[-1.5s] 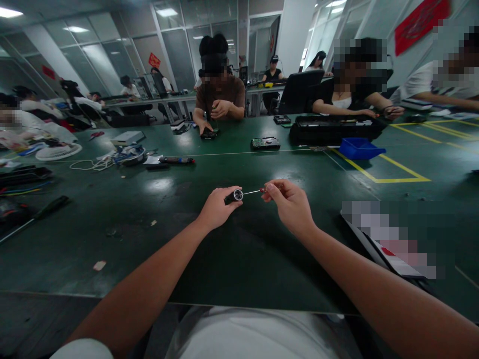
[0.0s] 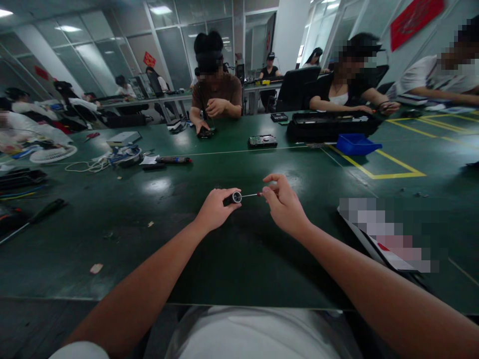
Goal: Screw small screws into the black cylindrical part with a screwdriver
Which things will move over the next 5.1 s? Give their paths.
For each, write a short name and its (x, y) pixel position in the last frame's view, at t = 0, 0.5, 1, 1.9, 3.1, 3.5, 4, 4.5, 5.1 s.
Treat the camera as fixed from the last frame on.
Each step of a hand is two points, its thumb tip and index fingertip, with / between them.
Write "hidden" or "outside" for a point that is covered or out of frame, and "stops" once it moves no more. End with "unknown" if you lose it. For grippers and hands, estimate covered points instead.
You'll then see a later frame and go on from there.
right hand: (265, 188)/(262, 183) (264, 185)/(265, 183) (271, 176)/(269, 183) (265, 185)/(258, 189) (269, 178)/(267, 184) (262, 183)/(263, 191) (267, 185)/(260, 183) (267, 180)/(266, 185) (267, 179)/(265, 183)

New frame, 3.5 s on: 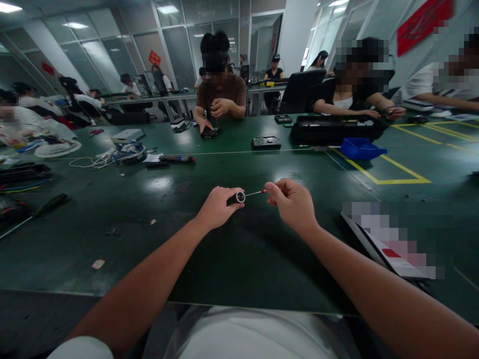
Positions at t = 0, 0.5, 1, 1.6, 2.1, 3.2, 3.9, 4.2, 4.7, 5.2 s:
right hand: (267, 184)/(268, 192) (272, 186)/(264, 184) (272, 181)/(271, 186) (272, 180)/(270, 184) (266, 183)/(267, 191) (268, 185)/(267, 185) (273, 179)/(269, 184) (266, 186)/(265, 189) (270, 187)/(264, 183) (273, 178)/(268, 185)

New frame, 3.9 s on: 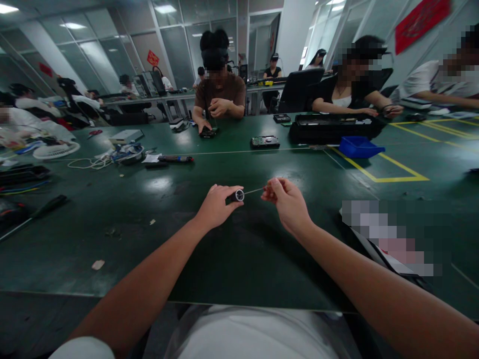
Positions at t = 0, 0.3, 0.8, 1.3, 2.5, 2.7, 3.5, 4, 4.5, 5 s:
black cylindrical part with silver rim: (235, 196) (235, 197) (234, 198) (234, 197) (233, 195) (232, 195) (234, 197) (228, 190) (221, 192) (228, 202)
left hand: (242, 203)/(243, 188) (241, 203)/(243, 189) (240, 203)/(242, 189) (241, 202)/(244, 188) (239, 200)/(241, 187) (238, 200)/(241, 187) (239, 203)/(241, 190) (234, 195)/(234, 182) (231, 192)/(229, 192) (236, 207)/(233, 204)
right hand: (271, 178)/(267, 184) (264, 185)/(263, 189) (268, 186)/(263, 182) (271, 178)/(266, 185) (267, 182)/(264, 185) (266, 183)/(263, 186) (271, 183)/(266, 186) (276, 179)/(272, 184) (273, 181)/(269, 185) (271, 182)/(266, 186)

